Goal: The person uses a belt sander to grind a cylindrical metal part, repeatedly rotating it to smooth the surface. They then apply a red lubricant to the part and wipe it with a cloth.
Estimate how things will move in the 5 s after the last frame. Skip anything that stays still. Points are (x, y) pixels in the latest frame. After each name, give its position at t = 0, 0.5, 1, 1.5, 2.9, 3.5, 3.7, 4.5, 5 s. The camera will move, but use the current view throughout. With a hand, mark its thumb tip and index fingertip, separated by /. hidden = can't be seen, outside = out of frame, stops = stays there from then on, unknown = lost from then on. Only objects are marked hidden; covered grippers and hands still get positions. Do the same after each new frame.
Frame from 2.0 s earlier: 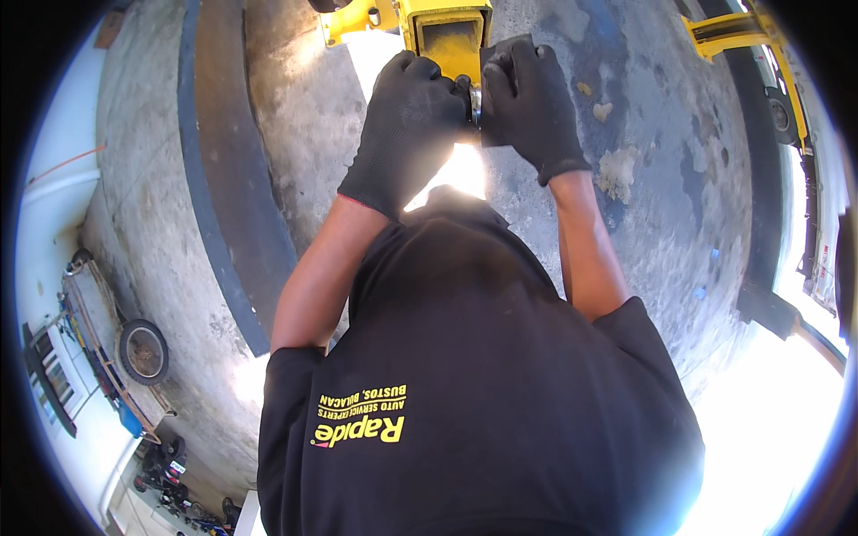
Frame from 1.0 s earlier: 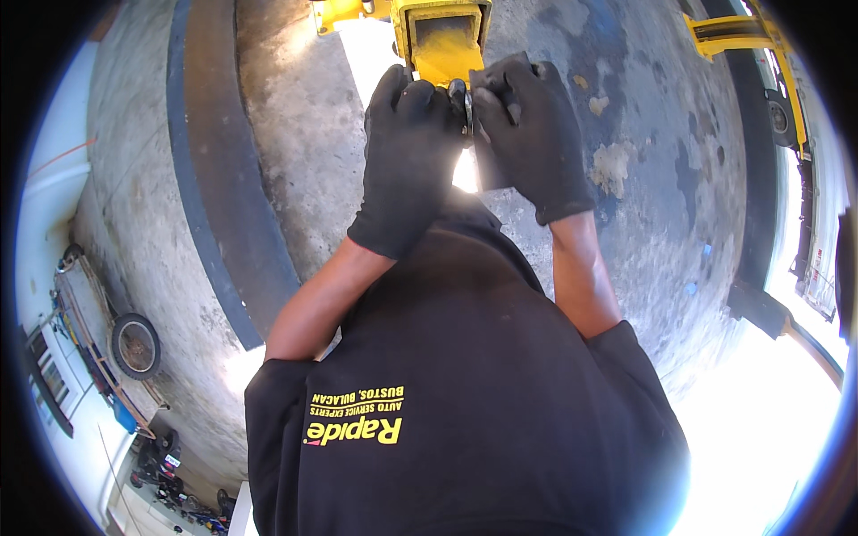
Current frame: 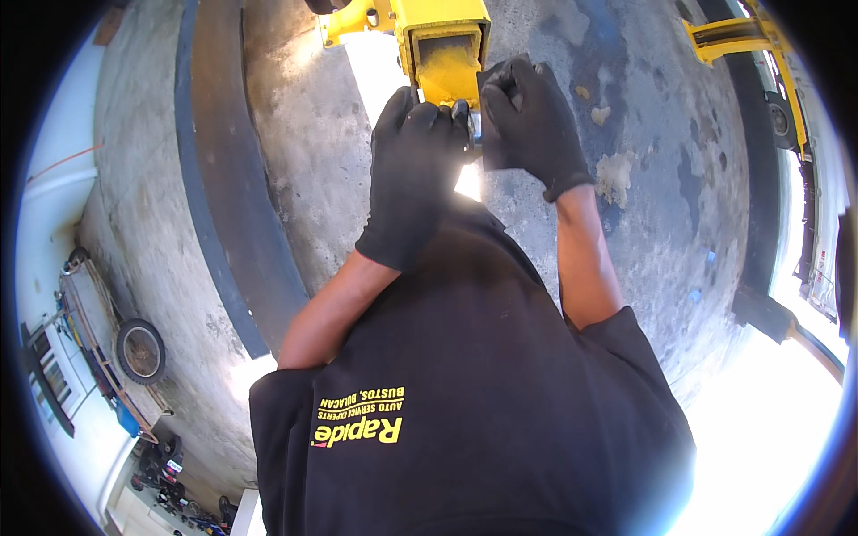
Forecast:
round black lift pad with threaded shaft and silver sleeve: (472, 129) (469, 132) (473, 129) (438, 125) (408, 123) (415, 121) (427, 118) (377, 126) (252, 148)
dark sandpaper sheet: (499, 121) (498, 144) (505, 134) (557, 123) outside (490, 180) (490, 155) outside outside
left hand: (464, 156)/(461, 118) (464, 156)/(465, 122) (465, 153)/(460, 110) (428, 134)/(375, 81) (398, 138)/(364, 85) (413, 148)/(392, 76) (423, 144)/(412, 76) (378, 148)/(363, 79) (221, 151)/(259, 112)
right hand: (485, 99)/(497, 91) (477, 121)/(492, 105) (500, 106)/(511, 96) (561, 102)/(581, 64) outside (497, 120)/(507, 111) (493, 110)/(507, 108) outside outside

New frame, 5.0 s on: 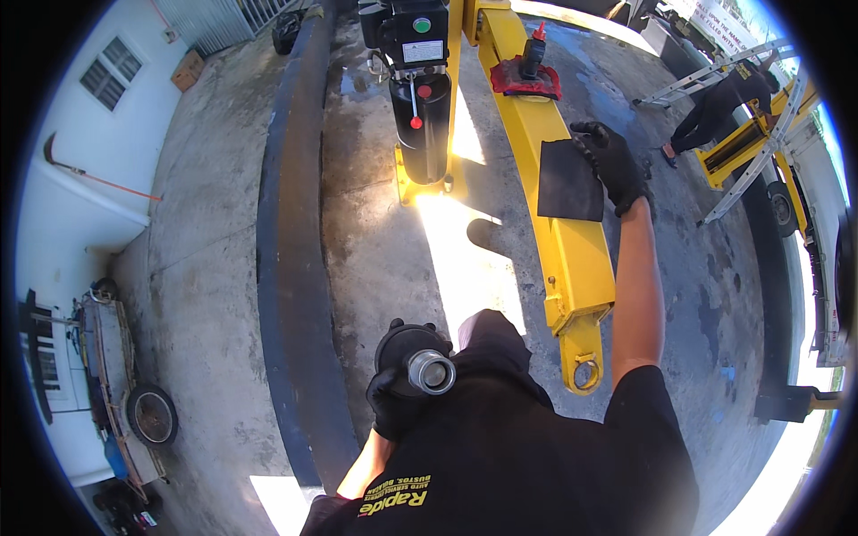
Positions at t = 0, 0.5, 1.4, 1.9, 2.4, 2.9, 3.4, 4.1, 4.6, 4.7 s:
round black lift pad with threaded shaft and silver sleeve: (417, 364) (449, 269) (424, 181) (426, 164) (559, 186) (620, 315) (632, 312) stops
dark sandpaper sheet: (570, 181) (553, 147) (560, 166) stops
black oil bottle with red nozzle: (532, 56) (532, 56) (522, 81) (548, 124) (676, 293) (658, 418) (680, 404) (719, 333) (703, 352) (701, 344)
left hand: (391, 363)/(415, 327) (421, 274)/(445, 245) (399, 172)/(431, 172) (405, 153)/(445, 161) (538, 117)/(575, 171) (591, 320)/(655, 278) (603, 326)/(656, 267) (599, 333)/(656, 279) (601, 332)/(660, 273) (601, 332)/(660, 272)
right hand: (575, 140)/(572, 128) (546, 123)/(552, 109) (522, 86)/(534, 89) (557, 137)/(573, 135) (671, 325)/(682, 300) (643, 429)/(658, 435) (678, 418)/(695, 422) (698, 342)/(719, 333) (692, 364)/(712, 362) (689, 359)/(711, 358)

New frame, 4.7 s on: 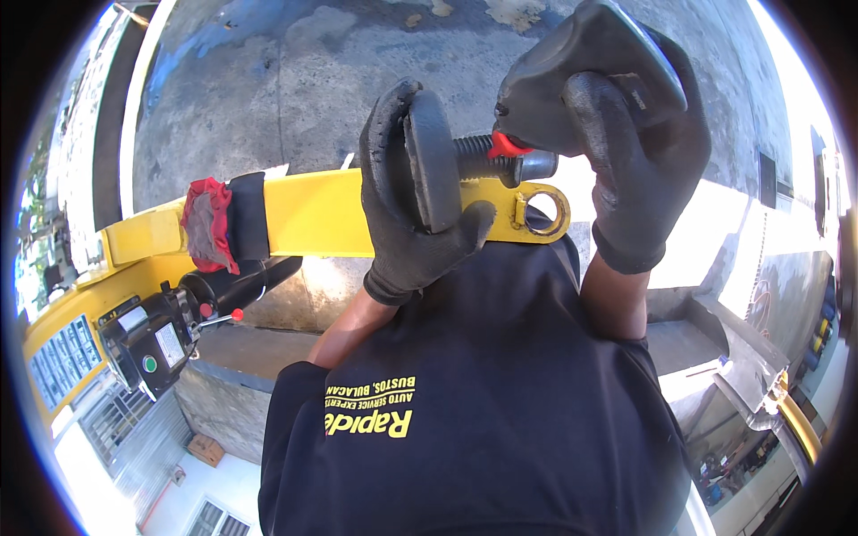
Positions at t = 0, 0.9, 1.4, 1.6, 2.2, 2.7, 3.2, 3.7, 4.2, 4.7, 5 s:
round black lift pad with threaded shaft and silver sleeve: (456, 158) (458, 158) (455, 159) (452, 159) (453, 159) (449, 157) (427, 131) outside outside outside outside
black oil bottle with red nozzle: (585, 86) (592, 80) (578, 76) (582, 76) (581, 80) (596, 91) (611, 175) (423, 192) (163, 218) (150, 237) (148, 234)
left hand: (483, 217)/(400, 97) (487, 214)/(401, 96) (484, 216)/(401, 98) (482, 213)/(397, 98) (477, 212)/(394, 99) (473, 209)/(385, 95) (406, 172)/(375, 117) outside outside outside outside
right hand: (596, 93)/(617, 39) (592, 88)/(620, 27) (565, 81)/(584, 23) (579, 85)/(594, 30) (574, 93)/(598, 34) (602, 99)/(635, 41) (611, 203)/(594, 144) (422, 220)/(408, 159) (176, 223)/(162, 198) (158, 243)/(150, 222) (143, 231)/(125, 207)

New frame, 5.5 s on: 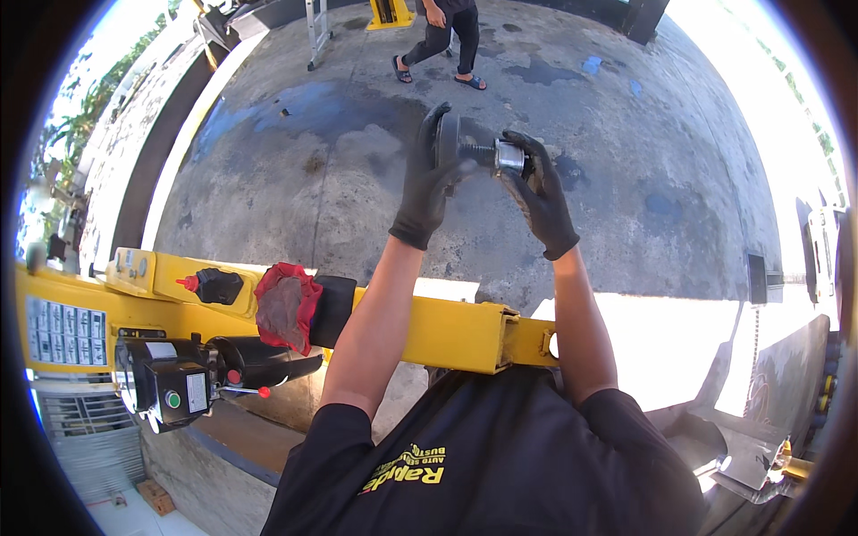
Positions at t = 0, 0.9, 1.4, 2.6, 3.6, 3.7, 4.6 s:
round black lift pad with threaded shaft and silver sleeve: (472, 150) (484, 173) (488, 196) (507, 287) (530, 314) stops
left hand: (467, 163)/(439, 106) (470, 177)/(465, 124) (441, 151)/(478, 149) (528, 277)/(518, 273) (548, 260)/(550, 266) stops
right hand: (504, 170)/(507, 135) (519, 176)/(516, 171) (506, 218)/(531, 167) (542, 309)/(558, 275) (557, 346)/(577, 312) (558, 345)/(579, 310) (557, 341)/(571, 312)

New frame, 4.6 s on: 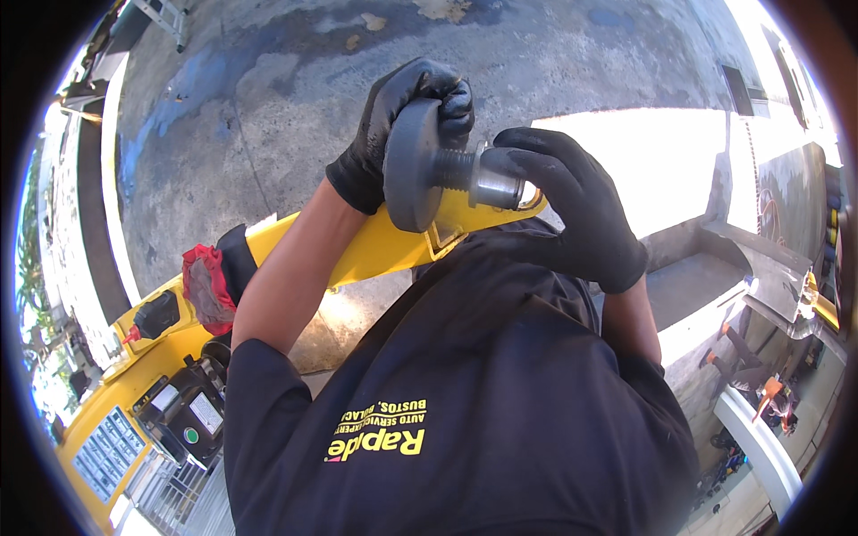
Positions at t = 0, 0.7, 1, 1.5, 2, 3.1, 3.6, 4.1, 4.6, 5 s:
round black lift pad with threaded shaft and silver sleeve: (445, 169) (442, 166) (440, 169) (447, 171) (451, 176) (447, 186) (452, 193) (452, 187) (455, 194) (455, 195)
left hand: (440, 94)/(444, 101) (438, 78)/(438, 104) (437, 75)/(435, 109) (447, 82)/(439, 109) (455, 110)/(461, 111) (454, 118)/(473, 109) (456, 120)/(475, 109) (459, 120)/(477, 111) (461, 126)/(485, 114) (464, 121)/(489, 113)
right hand: (495, 194)/(502, 146) (482, 202)/(493, 153) (478, 212)/(499, 143) (483, 195)/(506, 153) (492, 210)/(501, 144) (487, 225)/(500, 174) (465, 232)/(493, 187) (484, 229)/(502, 175) (479, 226)/(498, 175) (479, 225)/(501, 168)

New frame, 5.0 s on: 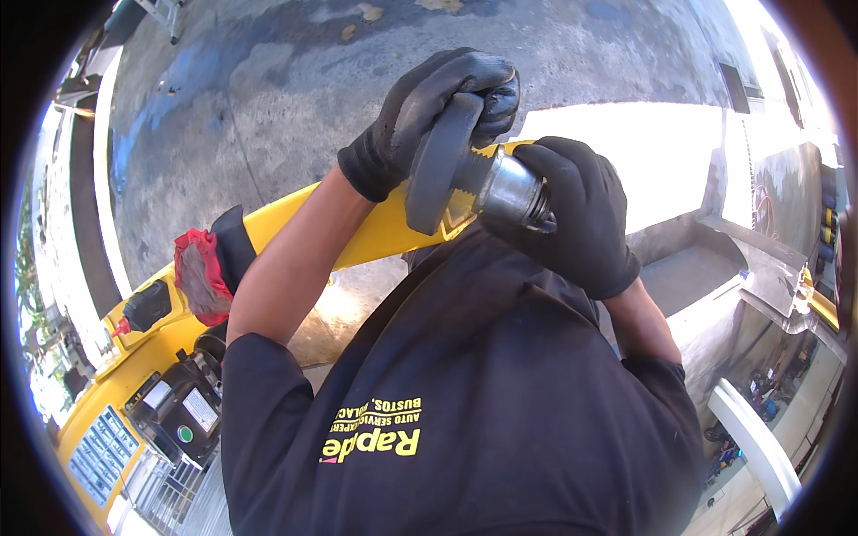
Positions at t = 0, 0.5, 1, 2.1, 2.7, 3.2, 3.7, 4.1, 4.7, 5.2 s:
round black lift pad with threaded shaft and silver sleeve: (469, 172) (466, 168) (464, 169) (421, 147) (423, 153) (471, 165) (466, 166) (463, 166) (462, 163) (460, 159)
left hand: (480, 96)/(504, 91) (471, 90)/(501, 89) (477, 103)/(495, 85) (459, 121)/(440, 102) (482, 106)/(466, 119) (481, 118)/(491, 84) (473, 108)/(481, 90) (470, 112)/(475, 94) (475, 101)/(482, 99) (466, 82)/(457, 104)
right hand: (494, 203)/(519, 144) (494, 195)/(520, 143) (476, 204)/(512, 152) (463, 186)/(473, 137) (451, 169)/(465, 135) (506, 157)/(513, 129) (494, 181)/(506, 139) (487, 180)/(503, 139) (478, 186)/(497, 141) (488, 179)/(511, 131)

